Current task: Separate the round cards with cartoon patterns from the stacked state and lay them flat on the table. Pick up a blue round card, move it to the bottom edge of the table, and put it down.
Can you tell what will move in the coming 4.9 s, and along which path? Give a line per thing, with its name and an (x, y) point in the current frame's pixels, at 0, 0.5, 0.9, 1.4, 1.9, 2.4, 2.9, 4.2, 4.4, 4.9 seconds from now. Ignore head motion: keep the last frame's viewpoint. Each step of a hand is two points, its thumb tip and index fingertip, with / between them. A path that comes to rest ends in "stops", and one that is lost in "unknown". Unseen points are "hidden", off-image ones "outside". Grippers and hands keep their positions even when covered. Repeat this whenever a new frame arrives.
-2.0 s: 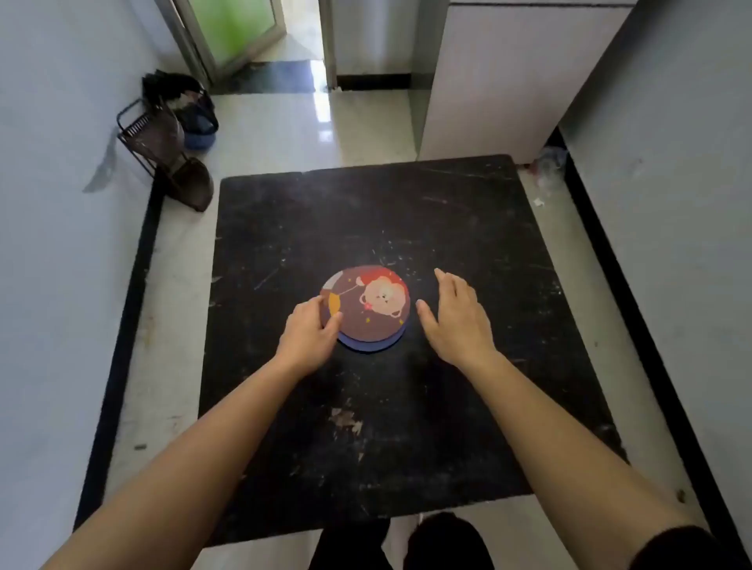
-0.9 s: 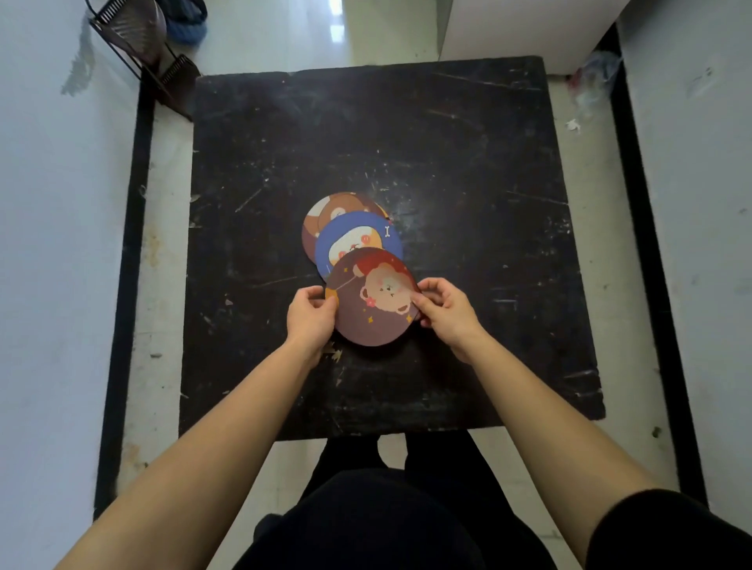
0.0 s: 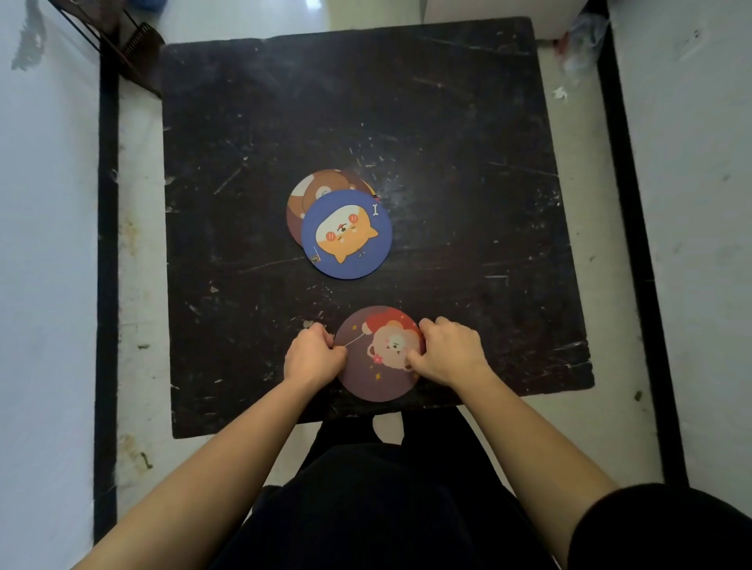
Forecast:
blue round card with dog: (347, 234) (347, 234) (339, 221) (403, 252) (645, 271) outside (676, 106) (521, 208) (522, 202) (522, 202)
left hand: (339, 350)/(332, 349) (327, 281)/(307, 269) (321, 258)/(319, 255) (365, 233)/(373, 237) (517, 258)/(521, 242) (662, 237)/(681, 226) (590, 157)/(587, 146) (554, 238)/(534, 250) (546, 230)/(518, 254) outside
right hand: (410, 348)/(424, 336) (408, 270)/(419, 259) (374, 253)/(388, 243) (431, 251)/(419, 246) (613, 248)/(608, 234) outside/(748, 188) (670, 99)/(650, 82) (531, 167)/(499, 171) (530, 156)/(496, 148) outside

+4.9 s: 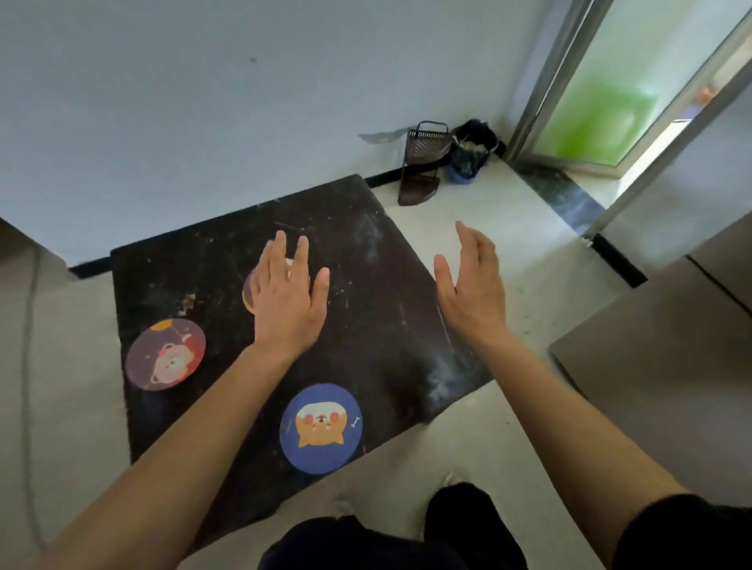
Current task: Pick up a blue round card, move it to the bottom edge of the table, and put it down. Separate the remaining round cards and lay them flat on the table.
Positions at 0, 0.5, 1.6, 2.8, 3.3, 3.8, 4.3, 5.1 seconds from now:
brown round card with bear and sun: (253, 288) (253, 288) (253, 288) (275, 285) (315, 242) (376, 257) (381, 264) (383, 262)
left hand: (320, 271)/(301, 240) (485, 215)/(453, 196) (383, 204)/(353, 211) (303, 285)/(294, 311) (321, 276)/(316, 303) (385, 281)/(378, 279) (394, 286)/(390, 295) (372, 284)/(365, 301)
right hand: (442, 255)/(462, 224) (571, 198)/(579, 175) (395, 146)/(382, 133) (272, 261)/(264, 262) (307, 227)/(302, 223) (365, 235)/(351, 246) (375, 241)/(360, 249) (346, 238)/(329, 241)

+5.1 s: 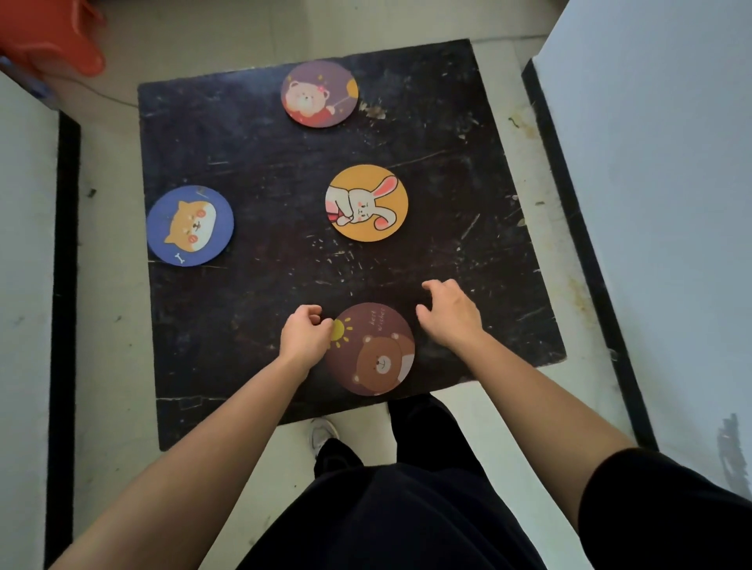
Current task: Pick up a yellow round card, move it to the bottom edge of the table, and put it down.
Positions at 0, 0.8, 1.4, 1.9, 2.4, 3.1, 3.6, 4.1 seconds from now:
yellow round card with rabbit: (365, 202) (371, 228) (406, 254) (546, 247) (736, 191) outside (450, 131) (473, 196)
left hand: (330, 319)/(318, 308) (347, 230)/(327, 228) (355, 250)/(363, 247) (506, 242)/(507, 236) (712, 186)/(694, 176) outside (465, 159)/(451, 170) (499, 214)/(486, 229)
right hand: (420, 303)/(426, 282) (403, 223)/(419, 204) (458, 254)/(460, 245) (617, 244)/(611, 233) outside outside (449, 79)/(434, 86) (469, 153)/(453, 164)

